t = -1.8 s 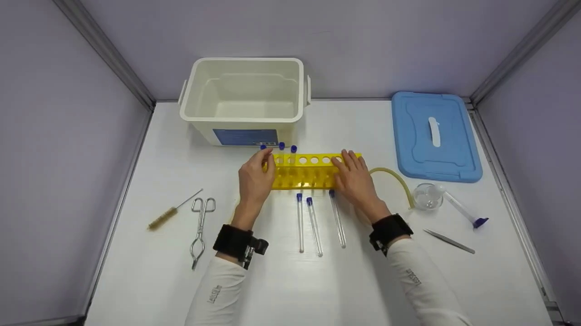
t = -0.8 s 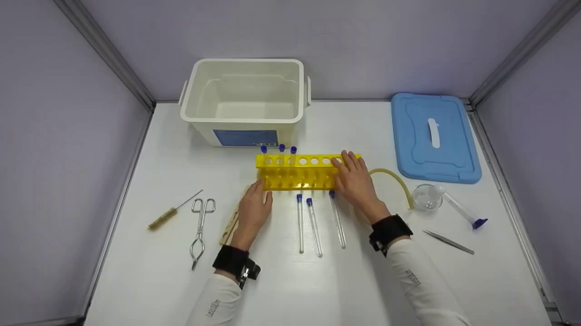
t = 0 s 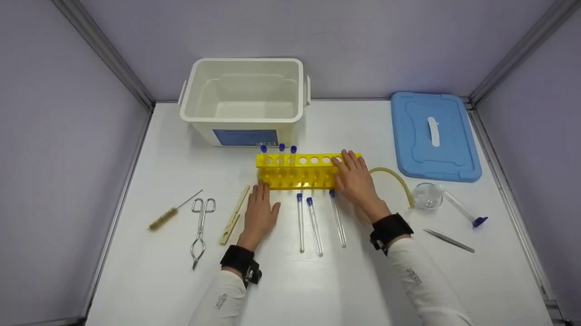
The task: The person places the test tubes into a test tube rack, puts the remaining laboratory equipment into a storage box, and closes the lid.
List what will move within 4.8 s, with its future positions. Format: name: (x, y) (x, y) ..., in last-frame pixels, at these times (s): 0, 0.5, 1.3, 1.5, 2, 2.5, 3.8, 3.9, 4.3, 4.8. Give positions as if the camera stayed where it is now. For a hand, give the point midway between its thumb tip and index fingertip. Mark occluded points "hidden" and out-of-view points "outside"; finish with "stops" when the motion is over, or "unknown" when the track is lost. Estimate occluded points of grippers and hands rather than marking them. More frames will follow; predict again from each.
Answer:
clear test tube with blue cap: (338, 219) (338, 219) (338, 219) (338, 219) (338, 219) (339, 221) (332, 197) (332, 196) (331, 181) (335, 156)
right hand: (334, 165) (334, 165) (337, 165) (337, 167) (333, 186) (330, 195) (328, 195) (328, 193) (327, 179) (333, 152)

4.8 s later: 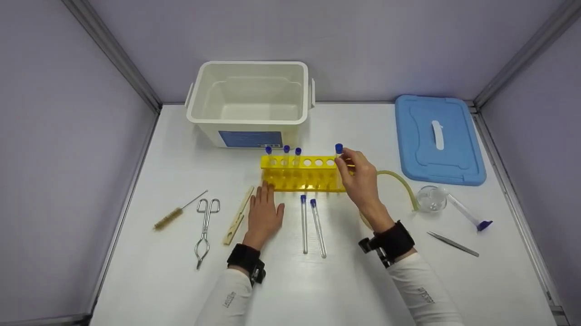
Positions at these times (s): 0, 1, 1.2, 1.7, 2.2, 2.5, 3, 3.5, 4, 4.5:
clear test tube with blue cap: (340, 158) (323, 151) (322, 149) (311, 151) (307, 161) stops
right hand: (337, 154) (326, 141) (324, 140) (313, 140) (308, 151) (307, 153) (310, 154) (315, 157) (314, 165) (314, 181)

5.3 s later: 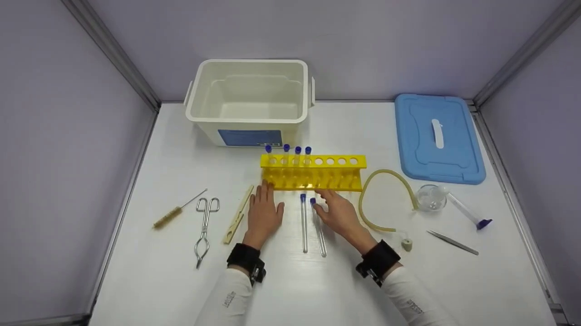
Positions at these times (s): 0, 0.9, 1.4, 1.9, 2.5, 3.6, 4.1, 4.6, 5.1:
clear test tube with blue cap: (319, 227) (318, 226) (320, 212) (318, 206) (321, 197) (331, 165) (327, 157) (326, 146) (323, 150)
right hand: (315, 197) (315, 204) (318, 205) (317, 202) (315, 190) (330, 156) (329, 147) (329, 139) (326, 141)

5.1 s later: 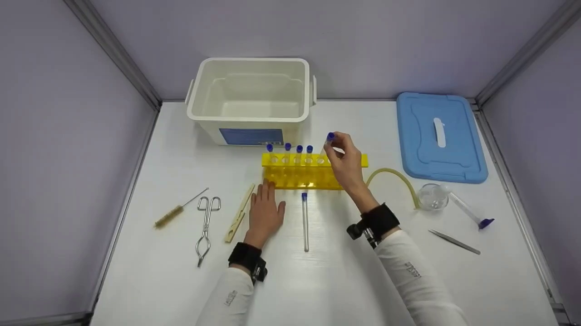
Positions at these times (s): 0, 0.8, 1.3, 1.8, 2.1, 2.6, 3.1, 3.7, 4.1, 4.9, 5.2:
clear test tube with blue cap: (325, 149) (320, 160) stops
clear test tube with blue cap: (306, 222) (306, 222) (306, 222) (306, 222) (306, 222) (306, 222) (306, 222) (306, 222) (305, 222) (309, 207) (311, 204)
right hand: (327, 140) (320, 151) (322, 151) (329, 151) (325, 160) (319, 174) (314, 189) (307, 201) stops

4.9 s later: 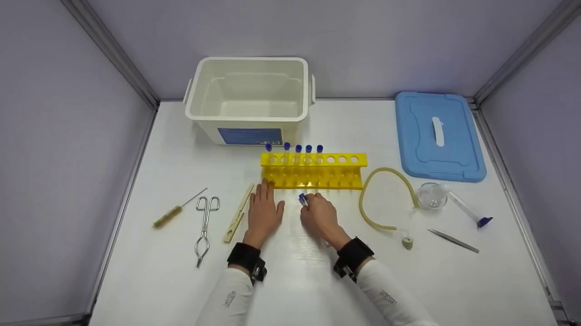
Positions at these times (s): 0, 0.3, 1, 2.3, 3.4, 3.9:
clear test tube with blue cap: (309, 206) (310, 204) (323, 187) (338, 155) (339, 145) (336, 151)
right hand: (306, 202) (307, 198) (317, 179) (337, 144) (341, 136) (336, 143)

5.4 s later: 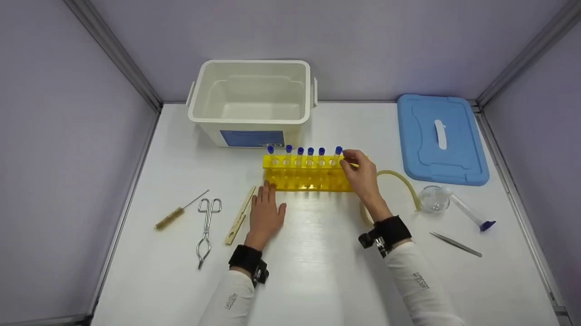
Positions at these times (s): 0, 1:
right hand: (342, 155) (360, 170)

